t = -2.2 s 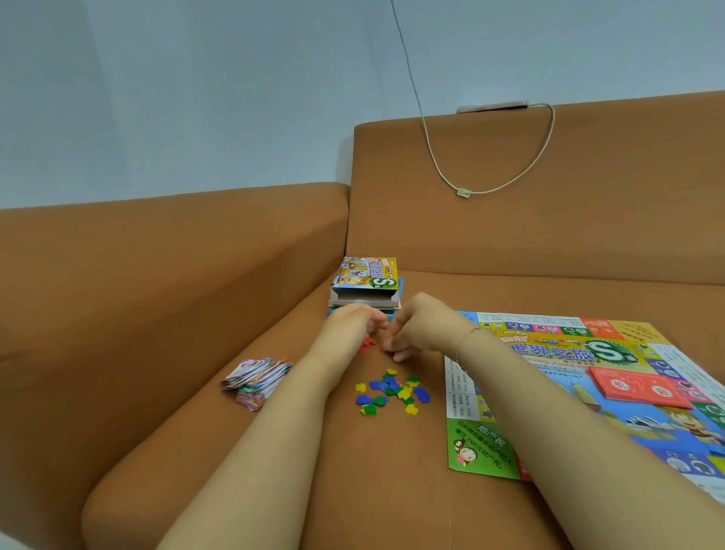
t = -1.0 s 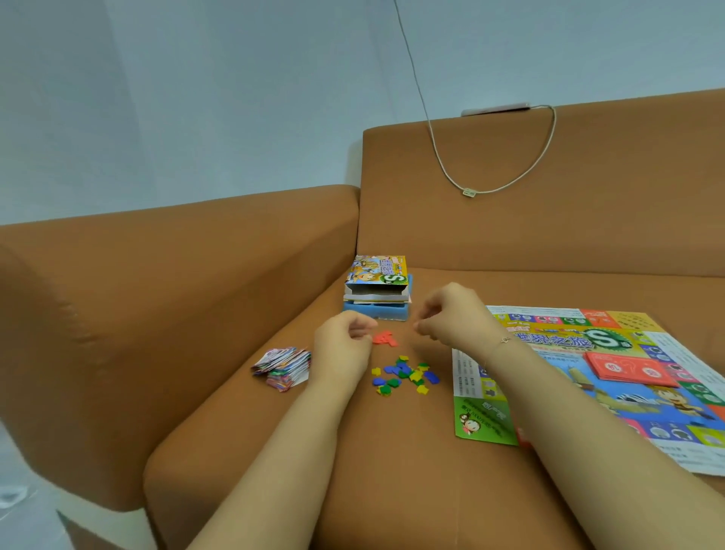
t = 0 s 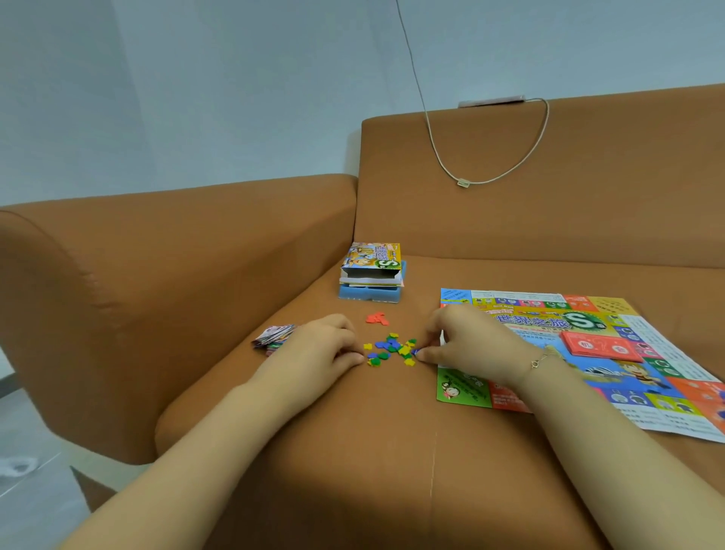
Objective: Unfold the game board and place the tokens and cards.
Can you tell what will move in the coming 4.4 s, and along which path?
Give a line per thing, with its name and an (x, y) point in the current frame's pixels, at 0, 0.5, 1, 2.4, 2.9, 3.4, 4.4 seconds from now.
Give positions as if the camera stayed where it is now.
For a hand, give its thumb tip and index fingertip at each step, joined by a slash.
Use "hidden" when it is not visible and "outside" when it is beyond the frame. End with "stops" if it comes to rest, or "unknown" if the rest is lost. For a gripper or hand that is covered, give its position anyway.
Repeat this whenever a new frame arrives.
small blue tokens: (389, 348) (386, 347) (386, 348) (389, 347) (389, 347) (389, 352) (373, 375)
left hand: (363, 350)/(367, 349) (361, 361)/(377, 355) (353, 351)/(372, 351) (384, 362)/(396, 356) (353, 351)/(391, 354) (355, 353)/(396, 355) (351, 357)/(378, 369)
right hand: (414, 350)/(417, 350) (409, 352)/(418, 353) (414, 337)/(408, 342) (403, 366)/(406, 366) (420, 350)/(392, 365) (422, 346)/(402, 361) (429, 359)/(410, 384)

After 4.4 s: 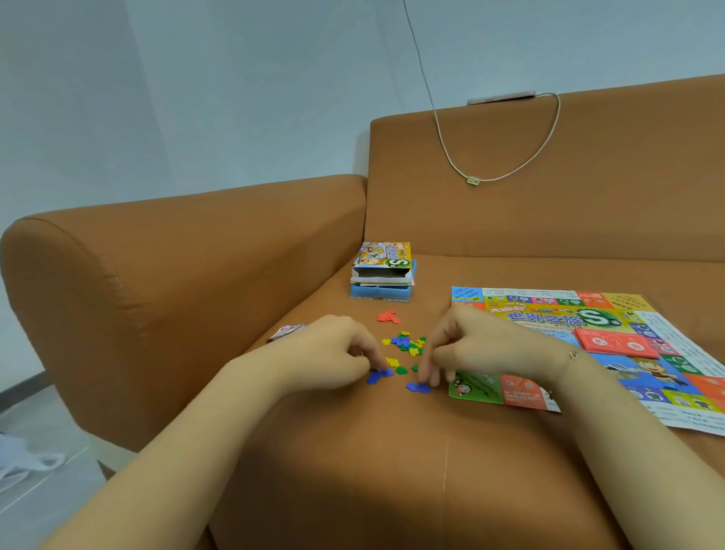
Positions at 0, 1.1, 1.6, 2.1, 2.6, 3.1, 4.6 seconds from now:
left hand: (363, 355)/(390, 367) (376, 346)/(400, 336) (374, 342)/(398, 335) (358, 340)/(384, 347) (353, 345)/(374, 356) (352, 346)/(377, 352) (370, 387)/(388, 370)
right hand: (440, 357)/(422, 381) (431, 344)/(413, 350) (432, 342)/(405, 350) (426, 344)/(398, 336) (425, 345)/(381, 350) (414, 346)/(379, 343) (425, 354)/(383, 359)

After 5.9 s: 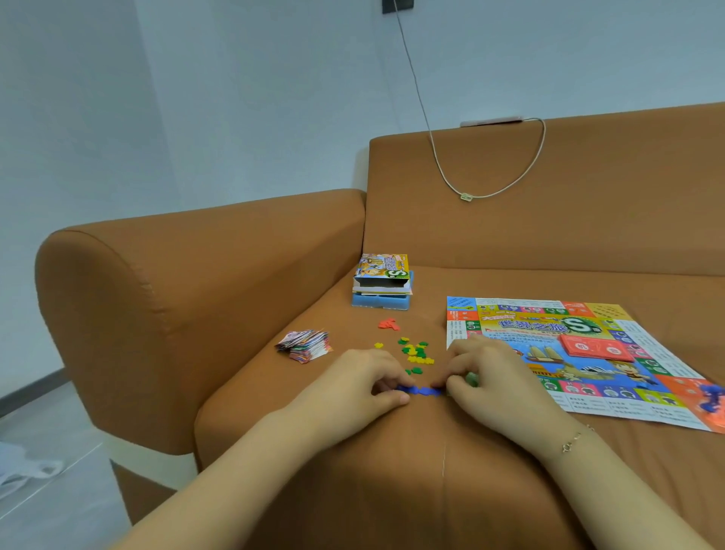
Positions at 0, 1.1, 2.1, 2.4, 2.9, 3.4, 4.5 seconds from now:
small blue tokens: (423, 390) hidden hidden (422, 387) (371, 345) (358, 370) (364, 369)
left hand: (409, 391)/(419, 380) (448, 402)/(454, 398) (420, 380)/(427, 379) (414, 372)/(421, 378) (377, 340)/(385, 338) (362, 352)/(364, 347) (357, 349)/(385, 340)
right hand: (451, 376)/(427, 387) (524, 363)/(501, 376) (534, 384)/(509, 397) (531, 385)/(507, 401) (522, 388)/(499, 405) (416, 394)/(421, 376) (383, 335)/(370, 330)

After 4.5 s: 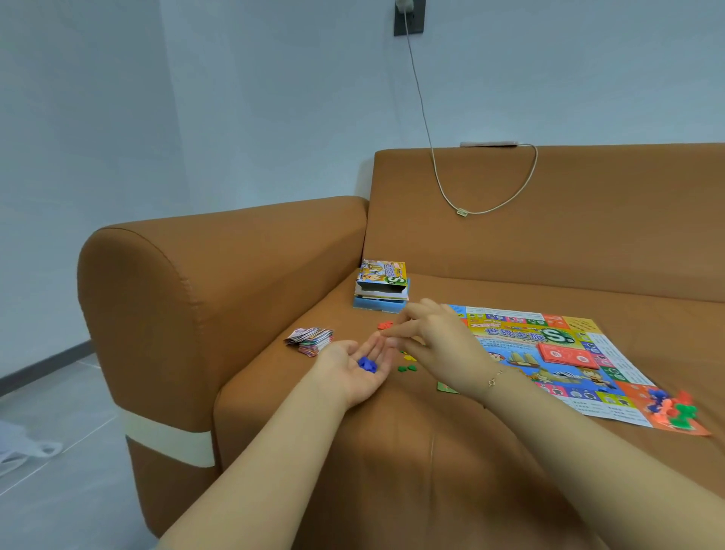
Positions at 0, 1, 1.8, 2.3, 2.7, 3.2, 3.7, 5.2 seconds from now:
small blue tokens: (367, 364) hidden hidden (708, 384) (717, 384) (723, 385) hidden (668, 377)
left hand: (361, 346)/(386, 340) (691, 309)/(701, 333) outside/(712, 369) (695, 372)/(691, 358) (703, 375)/(698, 362) (708, 379)/(705, 372) outside/(712, 375) (369, 346)/(380, 327)
right hand: (386, 334)/(374, 329) outside outside outside outside outside outside (430, 328)/(421, 327)

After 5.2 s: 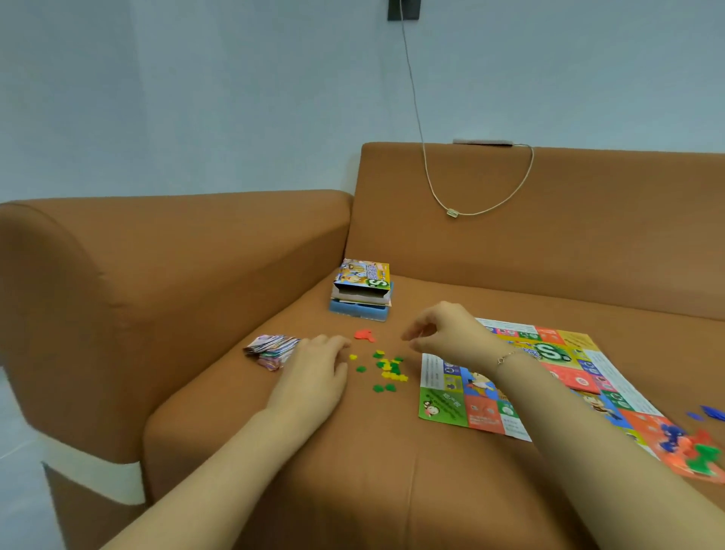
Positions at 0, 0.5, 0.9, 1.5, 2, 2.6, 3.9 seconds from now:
left hand: (341, 359)/(355, 337) (354, 363)/(365, 363) (364, 374)/(369, 373) (369, 357)/(389, 356) (373, 358)/(390, 356) (376, 358)/(377, 357) (376, 373)/(375, 367)
right hand: (413, 341)/(402, 339) (402, 357)/(391, 356) (411, 343)/(410, 353) (404, 365)/(387, 364) (395, 366)/(395, 365) (394, 360)/(401, 366) (393, 371)/(400, 368)

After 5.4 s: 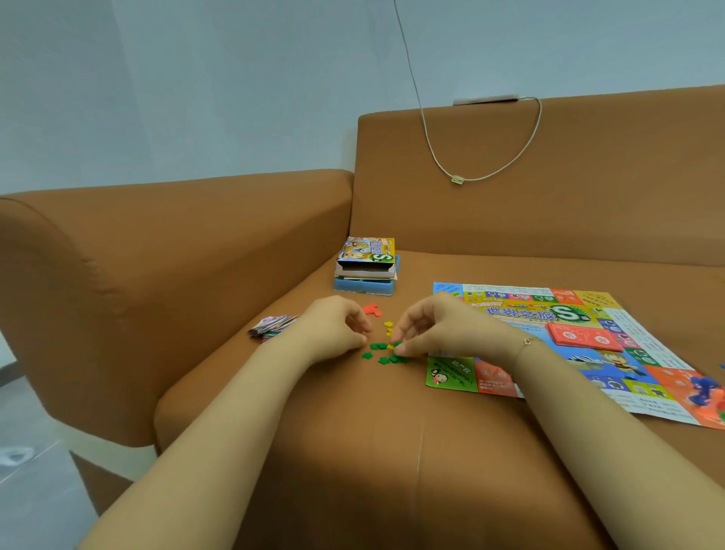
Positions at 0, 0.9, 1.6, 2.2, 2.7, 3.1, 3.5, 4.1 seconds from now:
small green tokens: (385, 355) (400, 359) (401, 356) (401, 354) (386, 359) (384, 355) (382, 357) (379, 361)
left hand: (364, 337)/(371, 331) (392, 356)/(387, 346) (411, 351)/(389, 347) (401, 349)/(398, 341) (374, 363)/(386, 343) (404, 362)/(393, 350) (408, 356)/(408, 345) (382, 364)/(383, 359)
right hand: (394, 353)/(392, 346) (411, 356)/(414, 354) (406, 348)/(406, 350) (406, 345)/(412, 342) (399, 358)/(393, 354) (414, 338)/(409, 339) (413, 327)/(409, 332) (418, 342)/(409, 342)

